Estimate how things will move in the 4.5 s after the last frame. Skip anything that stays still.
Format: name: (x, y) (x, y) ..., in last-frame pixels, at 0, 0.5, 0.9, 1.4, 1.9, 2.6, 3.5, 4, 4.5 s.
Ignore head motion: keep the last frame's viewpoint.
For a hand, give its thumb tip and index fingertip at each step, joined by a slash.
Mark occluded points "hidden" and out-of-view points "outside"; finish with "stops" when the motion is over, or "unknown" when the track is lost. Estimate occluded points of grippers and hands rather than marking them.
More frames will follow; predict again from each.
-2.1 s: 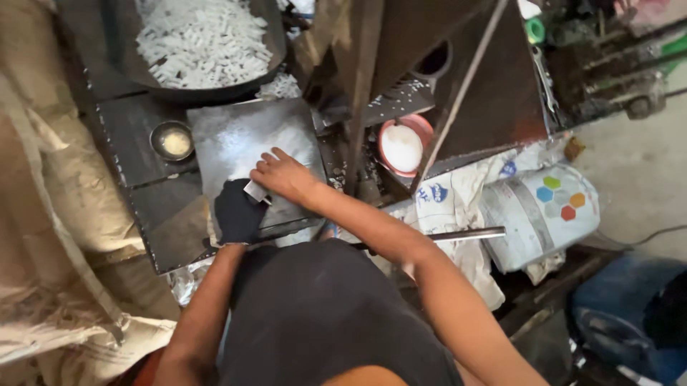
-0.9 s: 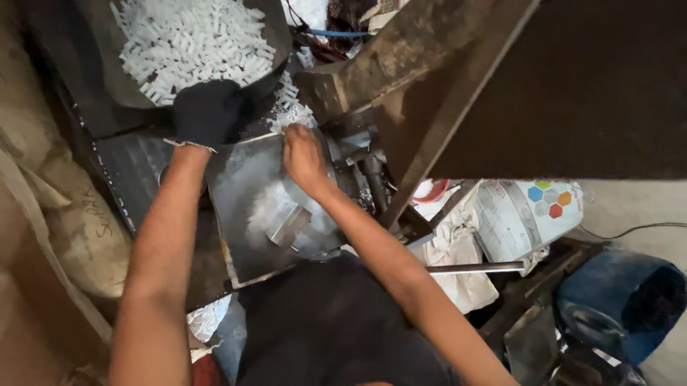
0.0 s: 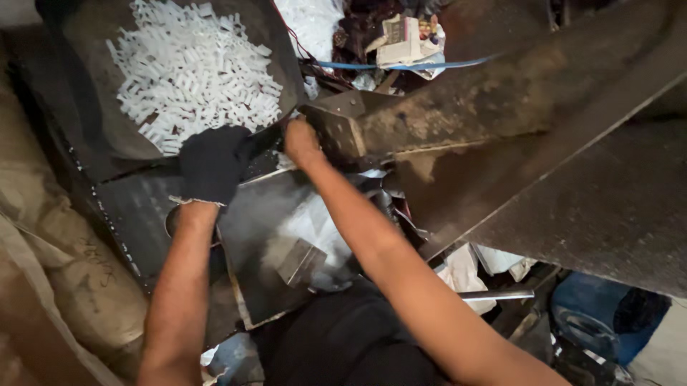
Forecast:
bunch of small white plastic pieces: hidden (307, 162) (314, 199) (273, 225) (340, 269) (415, 340) (405, 349) (394, 351) (382, 345)
left hand: (252, 145)/(247, 137) (257, 157)/(254, 151) (263, 168)/(263, 153) (264, 235)/(262, 210) (344, 288)/(342, 257) (424, 348)/(424, 333) (417, 353)/(417, 348) (402, 354)/(406, 349) (383, 340)/(383, 333)
right hand: (287, 132)/(286, 129) (306, 183)/(304, 167) (325, 229)/(318, 214) (308, 224)/(301, 215) (353, 281)/(353, 258) (436, 327)/(421, 335) (418, 331)/(412, 319) (404, 348)/(406, 339) (405, 356)/(400, 336)

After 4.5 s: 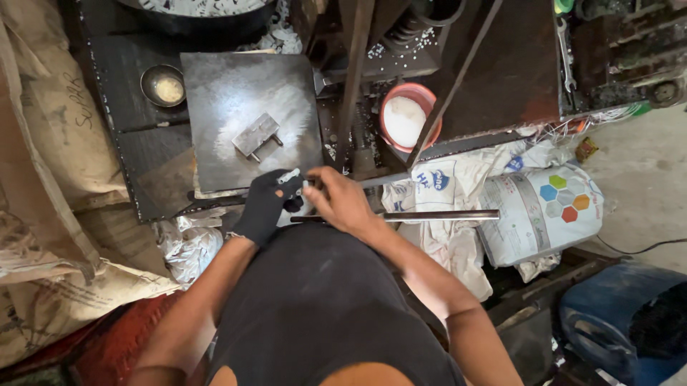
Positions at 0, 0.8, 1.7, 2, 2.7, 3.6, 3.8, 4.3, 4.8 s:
bunch of small white plastic pieces: (293, 181) (304, 184) (303, 183) (308, 183) (319, 204) (307, 186) (309, 181) (312, 183) (313, 188)
left hand: (297, 181)/(301, 181) (305, 183)/(311, 186) (310, 181)/(312, 180) (312, 189)/(315, 181) (324, 208)/(328, 198) (317, 194)/(319, 189) (318, 188)/(318, 186) (319, 187)/(319, 188) (320, 199)/(321, 197)
right hand: (308, 189)/(313, 180) (313, 199)/(320, 179) (340, 168)/(348, 195) (337, 177)/(331, 164) (331, 184)/(329, 197) (328, 188)/(328, 204) (335, 178)/(331, 201) (332, 200)/(333, 182) (335, 181)/(332, 175)

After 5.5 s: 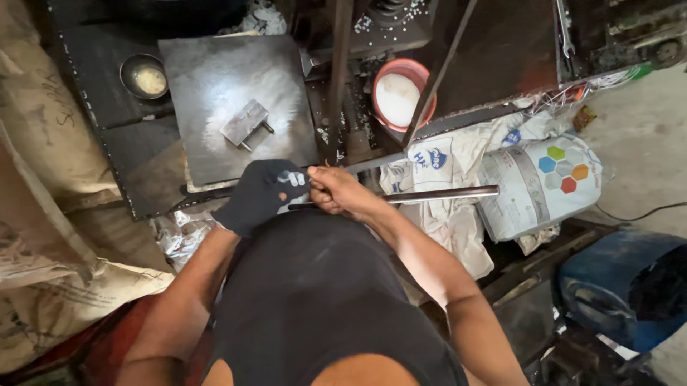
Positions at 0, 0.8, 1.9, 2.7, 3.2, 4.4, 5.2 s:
bunch of small white plastic pieces: (293, 178) (215, 154) (274, 168) (300, 193) (300, 172) (293, 187) (275, 172)
left hand: (296, 190)/(299, 184) (213, 162)/(215, 149) (281, 173)/(282, 163) (300, 197)/(303, 191) (306, 175)/(308, 167) (292, 188)/(298, 189) (279, 170)/(278, 184)
right hand: (312, 169)/(321, 189) (299, 24)/(293, 4) (290, 171)/(288, 157) (312, 174)/(322, 193) (315, 163)/(326, 173) (297, 155)/(300, 174) (286, 163)/(284, 157)

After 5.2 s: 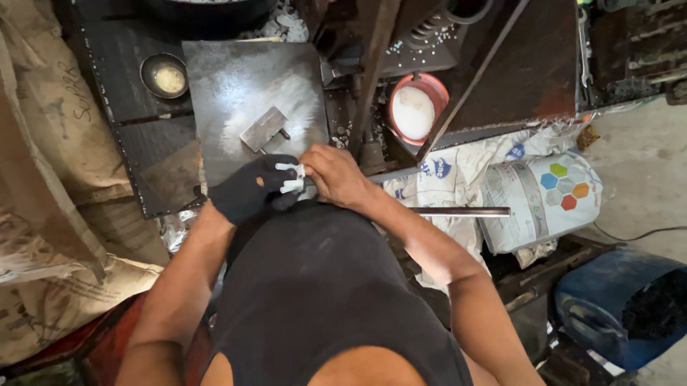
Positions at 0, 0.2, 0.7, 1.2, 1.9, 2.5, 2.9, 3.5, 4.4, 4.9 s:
bunch of small white plastic pieces: (293, 178) (297, 177) (310, 173) (310, 179) (325, 182) (332, 217) (337, 221) (331, 210) (334, 188) (318, 206)
left hand: (299, 177)/(296, 190) (300, 174)/(293, 187) (312, 176)/(307, 178) (300, 185)/(303, 179) (319, 184)/(318, 184) (329, 207)/(327, 203) (340, 218)/(333, 217) (322, 206)/(334, 202) (324, 185)/(324, 181) (300, 187)/(313, 206)
right hand: (304, 170)/(303, 163) (304, 167)/(303, 168) (321, 166)/(320, 176) (315, 165)/(325, 176) (334, 178)/(327, 162) (327, 203)/(341, 198) (327, 186)/(331, 205) (342, 206)/(332, 182) (345, 188)/(336, 187) (334, 209)/(323, 190)

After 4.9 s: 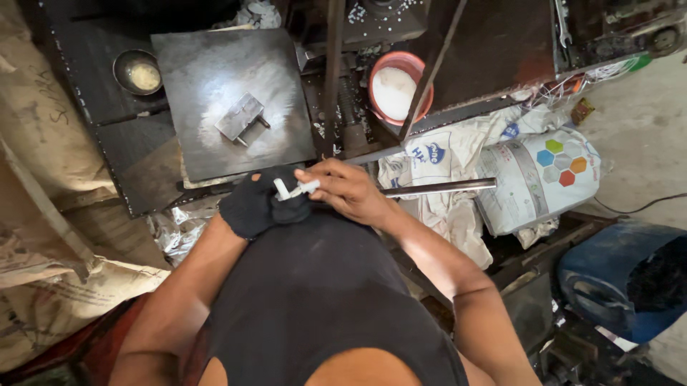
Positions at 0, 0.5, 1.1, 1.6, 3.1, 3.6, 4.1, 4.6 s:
bunch of small white plastic pieces: (295, 191) (305, 207) (303, 214) (321, 211) (316, 219) (311, 211) (286, 169) (271, 174)
left hand: (276, 172)/(291, 192) (287, 193)/(301, 189) (295, 198)/(308, 198) (308, 200)/(317, 202) (312, 209)/(303, 207) (305, 200)/(300, 207) (275, 169)/(276, 182) (255, 169)/(257, 167)
right hand: (312, 194)/(297, 174) (318, 193)/(303, 187) (327, 212)/(302, 199) (308, 185)/(327, 188) (314, 216)/(329, 211) (312, 197)/(317, 202) (315, 158)/(311, 171) (290, 179)/(290, 177)

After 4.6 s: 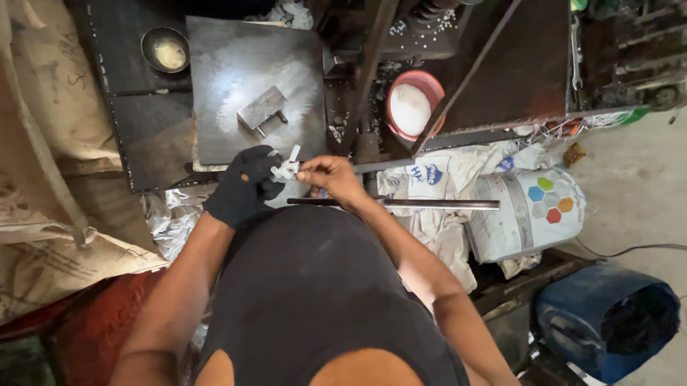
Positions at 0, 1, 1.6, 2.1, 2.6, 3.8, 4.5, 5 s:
bunch of small white plastic pieces: (287, 168) (300, 167) (310, 170) (285, 164) (249, 165) (309, 184) (336, 182) (354, 181)
left hand: (274, 161)/(276, 160) (286, 169)/(287, 163) (314, 177)/(319, 166) (283, 161)/(288, 161) (248, 162)/(253, 162) (317, 180)/(321, 181) (381, 197)/(377, 190) (359, 167)/(352, 173)
right hand: (302, 176)/(302, 174) (309, 167)/(303, 152) (325, 180)/(322, 167) (331, 157)/(332, 151) (337, 170)/(334, 168) (321, 187)/(326, 177) (359, 183)/(377, 194) (359, 173)/(361, 163)

